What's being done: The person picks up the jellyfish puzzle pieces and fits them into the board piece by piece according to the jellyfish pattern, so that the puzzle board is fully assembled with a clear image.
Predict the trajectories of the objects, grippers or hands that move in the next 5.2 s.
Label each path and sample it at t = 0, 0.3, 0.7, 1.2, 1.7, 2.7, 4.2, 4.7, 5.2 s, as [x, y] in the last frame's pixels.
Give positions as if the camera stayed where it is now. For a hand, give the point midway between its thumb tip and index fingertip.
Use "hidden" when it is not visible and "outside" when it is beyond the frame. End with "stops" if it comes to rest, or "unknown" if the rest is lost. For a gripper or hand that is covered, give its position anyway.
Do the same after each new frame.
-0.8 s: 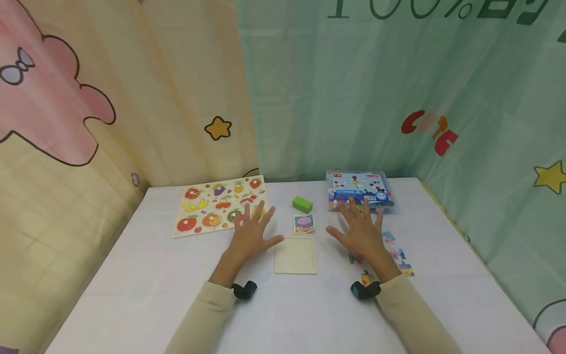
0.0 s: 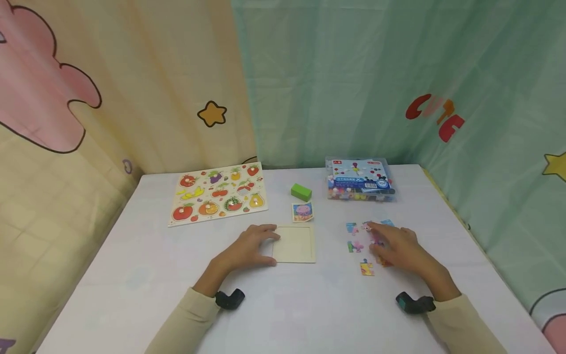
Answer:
blue corner jigsaw piece with pink patch: [351, 227] [351, 227] [350, 227] [342, 225] [292, 228] [282, 231] stops
right hand: [368, 237] [359, 225] [355, 227] [345, 225] [294, 228] [283, 231] [373, 225] stops

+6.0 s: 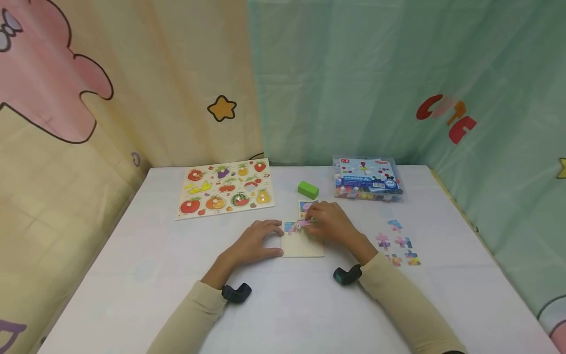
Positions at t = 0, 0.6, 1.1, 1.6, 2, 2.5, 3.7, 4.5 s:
light blue corner jigsaw piece: [394, 225] [394, 225] [394, 225] [394, 225] [395, 225] [396, 225] [396, 225] [335, 219]
right hand: [305, 225] [302, 228] [296, 227] [301, 223] [368, 215] [395, 226] [398, 225] [338, 219]

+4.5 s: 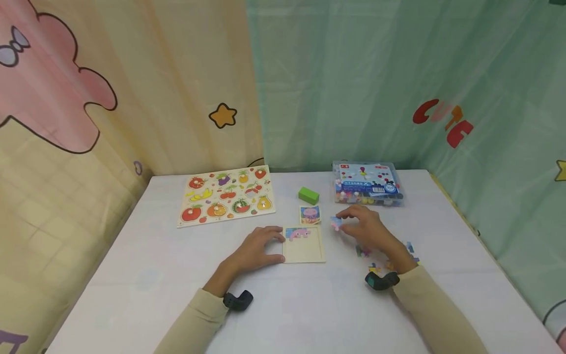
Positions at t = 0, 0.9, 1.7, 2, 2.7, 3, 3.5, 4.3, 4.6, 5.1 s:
light blue corner jigsaw piece: [336, 223] [313, 232] stops
green and pink jigsaw piece: [363, 251] [363, 251] [363, 251] [363, 251] [363, 251] [363, 251] [361, 248] [361, 248] [353, 244] [310, 233]
right hand: [338, 224] [314, 233] [313, 233] [311, 235] [320, 230] [356, 236] [365, 250] [365, 250] [356, 246] [313, 236]

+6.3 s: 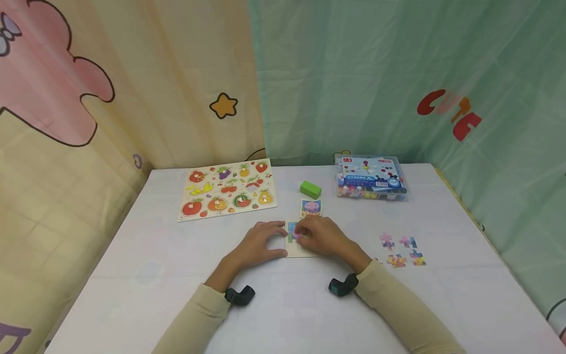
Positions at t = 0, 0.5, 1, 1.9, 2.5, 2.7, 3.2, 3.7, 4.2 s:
pink and purple jigsaw piece: [386, 240] [386, 240] [386, 240] [386, 240] [387, 241] [387, 241] [387, 241] [363, 233] [308, 233]
right hand: [295, 238] [295, 238] [298, 231] [396, 246] [391, 245] [391, 245] [392, 244] [364, 235] [312, 236]

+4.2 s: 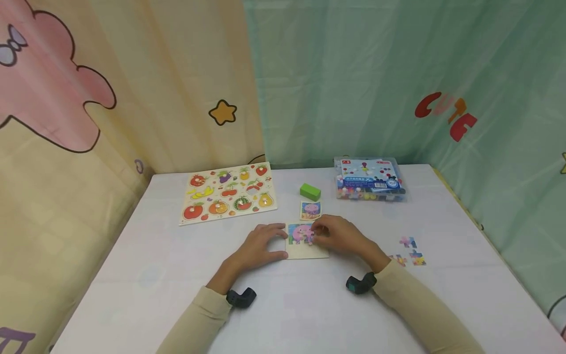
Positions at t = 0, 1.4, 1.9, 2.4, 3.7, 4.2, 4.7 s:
right hand: [313, 237] [306, 240] [306, 240] [306, 240] [419, 246] [413, 245] [414, 243]

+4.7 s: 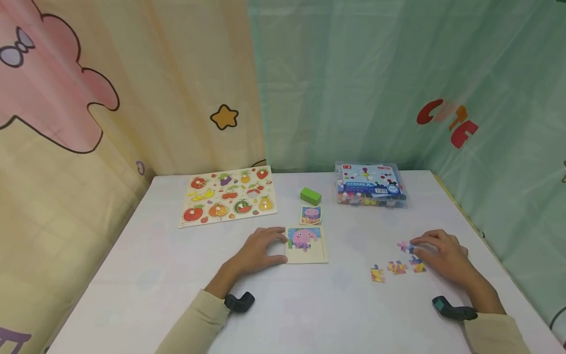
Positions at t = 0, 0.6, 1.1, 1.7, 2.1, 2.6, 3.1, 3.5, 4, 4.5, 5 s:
pink and dark blue jigsaw piece: [406, 246] [406, 244] [406, 243] [358, 231] [318, 235] [316, 242] stops
right hand: [414, 249] [413, 246] [413, 245] [361, 233] [321, 238] [318, 246] [317, 247] [317, 245] [321, 242] [372, 254] [379, 270]

